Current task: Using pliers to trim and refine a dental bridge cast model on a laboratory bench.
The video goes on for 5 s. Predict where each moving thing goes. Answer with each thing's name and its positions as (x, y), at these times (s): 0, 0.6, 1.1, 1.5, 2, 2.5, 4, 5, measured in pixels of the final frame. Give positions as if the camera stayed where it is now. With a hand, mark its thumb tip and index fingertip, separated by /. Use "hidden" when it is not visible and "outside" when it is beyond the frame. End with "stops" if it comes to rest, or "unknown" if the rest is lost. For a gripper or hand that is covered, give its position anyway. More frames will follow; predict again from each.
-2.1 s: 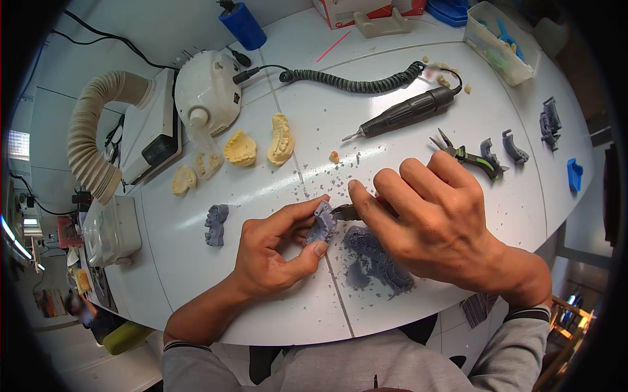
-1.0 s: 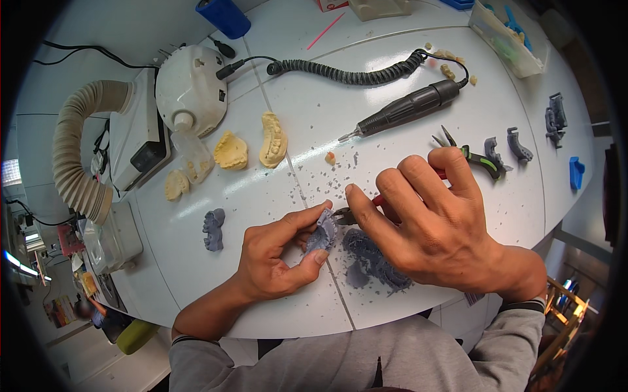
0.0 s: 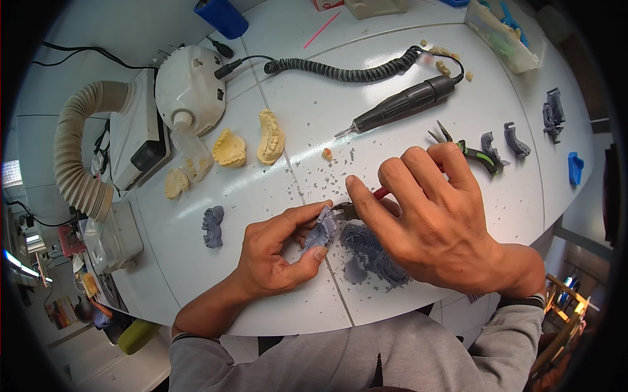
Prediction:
gray resin dental model with flat base: (321, 230) (321, 232) (320, 232) (318, 232) (318, 236) (317, 236) (305, 233) (310, 234)
red-handled side cutters: (380, 196) (379, 196) (379, 194) (373, 199) (372, 203) (375, 206) (372, 200) (368, 206)
left hand: (319, 250)/(324, 202) (318, 252)/(327, 205) (317, 253)/(326, 206) (318, 251)/(325, 204) (317, 253)/(329, 208) (317, 253)/(327, 207) (306, 250)/(310, 220) (309, 251)/(311, 221)
right hand: (383, 207)/(363, 178) (380, 207)/(362, 177) (381, 203)/(363, 175) (379, 206)/(362, 179) (386, 212)/(369, 184) (384, 207)/(384, 192) (369, 205)/(350, 195) (377, 201)/(382, 196)

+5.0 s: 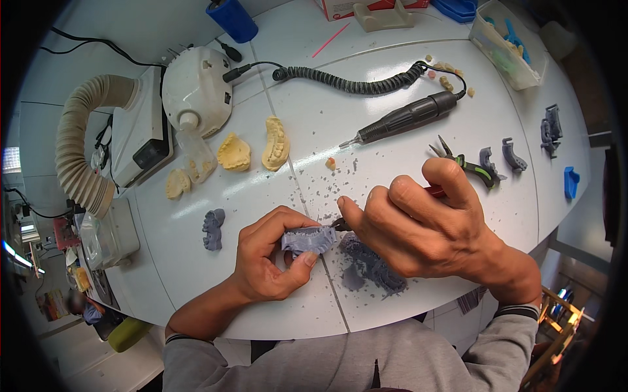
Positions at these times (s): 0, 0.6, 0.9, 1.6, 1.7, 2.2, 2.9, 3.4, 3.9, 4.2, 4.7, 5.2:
gray resin dental model with flat base: (309, 240) (306, 230) (311, 231) (314, 226) (314, 225) (315, 226) (311, 221) (316, 223) (315, 222) (304, 206) (300, 203) (307, 205)
red-handled side cutters: (368, 215) (388, 185) (381, 199) (373, 210) (372, 210) (365, 213) (368, 213) (365, 211) (357, 222) (375, 205) (381, 176) (382, 190)
left hand: (308, 257)/(311, 228) (309, 248)/(304, 213) (313, 246)/(299, 212) (312, 246)/(314, 215) (312, 246)/(316, 213) (313, 242)/(319, 213) (305, 238)/(315, 207) (309, 238)/(318, 205) (311, 238)/(320, 204) (301, 220)/(309, 177) (295, 202)/(301, 179) (305, 207)/(304, 184)
right hand: (377, 210)/(382, 205) (385, 188)/(355, 175) (374, 204)/(349, 192) (367, 218)/(340, 203) (367, 217)/(345, 200) (366, 218)/(341, 204) (372, 212)/(347, 197) (366, 214)/(344, 193) (366, 213)/(359, 201) (372, 204)/(370, 187) (364, 190)/(376, 163) (308, 218)/(301, 186)

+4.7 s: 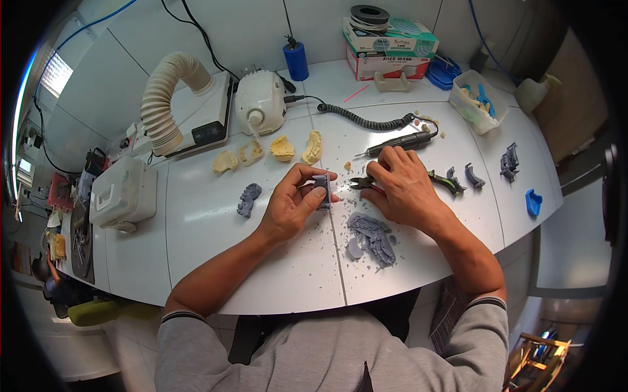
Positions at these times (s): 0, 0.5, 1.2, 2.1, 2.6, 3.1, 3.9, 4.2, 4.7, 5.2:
gray resin dental model with flat base: (322, 191) (327, 191) (329, 193) (337, 196) (334, 188) (329, 201) (338, 229) (337, 232) (334, 223) (325, 196)
left hand: (319, 188)/(325, 175) (325, 194)/(326, 179) (330, 204)/(327, 189) (336, 204)/(333, 193) (335, 195)/(331, 183) (328, 202)/(332, 187) (337, 240)/(335, 225) (338, 243)/(336, 229) (333, 230)/(334, 217) (317, 197)/(318, 182)
right hand: (365, 193)/(375, 174) (329, 196)/(326, 177) (335, 197)/(329, 181) (348, 196)/(350, 196) (343, 184)/(345, 189) (340, 204)/(336, 180) (345, 234)/(350, 221) (354, 233)/(350, 226) (340, 228)/(348, 220) (413, 168)/(416, 159)

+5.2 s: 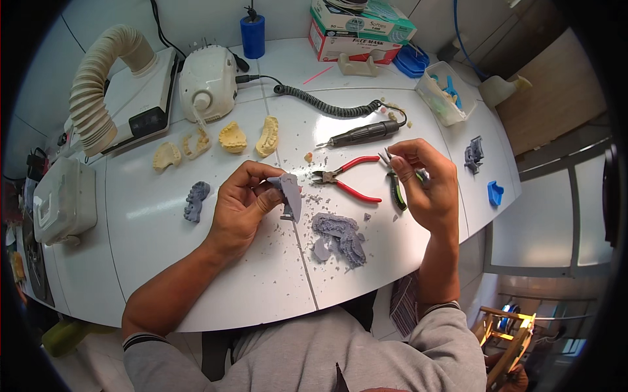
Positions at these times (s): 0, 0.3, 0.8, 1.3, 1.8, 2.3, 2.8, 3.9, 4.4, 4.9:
gray resin dental model with flat base: (289, 194) (295, 187) (275, 169) (282, 175) (269, 170) (266, 176) (268, 179) (266, 180) (274, 180) (277, 190)
green and black needle-nose pliers: (399, 178) (399, 177) (340, 162) (340, 174) (334, 185) (332, 194) (330, 193) (336, 195) (335, 191) (333, 191)
left hand: (281, 195)/(280, 177) (286, 186)/(279, 175) (270, 172)/(257, 160) (277, 183)/(264, 153) (268, 178)/(255, 151) (275, 185)/(255, 157) (279, 190)/(278, 171) (269, 182)/(283, 177) (271, 184)/(257, 158) (276, 191)/(274, 171)
right hand: (388, 162)/(391, 153) (395, 188)/(408, 159) (324, 181)/(327, 142) (323, 190)/(326, 153) (321, 196)/(322, 165) (320, 207)/(320, 181) (318, 206)/(319, 181) (323, 206)/(318, 189) (325, 206)/(321, 169) (324, 207)/(325, 171)

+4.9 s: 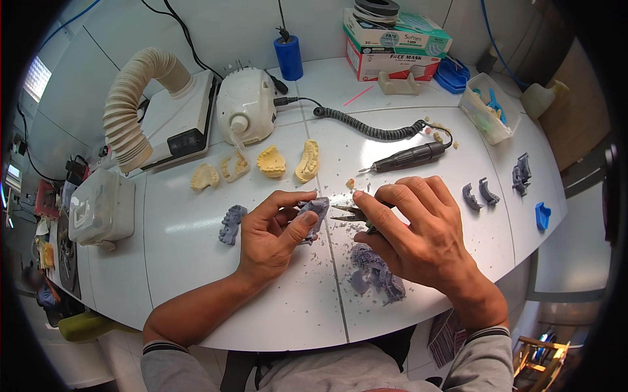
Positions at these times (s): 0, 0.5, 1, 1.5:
gray resin dental model with flat base: (314, 218) (321, 217) (322, 224) (316, 231)
left hand: (313, 218)/(311, 197) (317, 229)/(318, 202) (320, 233)/(322, 208) (316, 222)/(317, 211)
right hand: (362, 236)/(362, 198) (364, 237)/(369, 205) (361, 243)/(365, 216) (362, 242)/(366, 219)

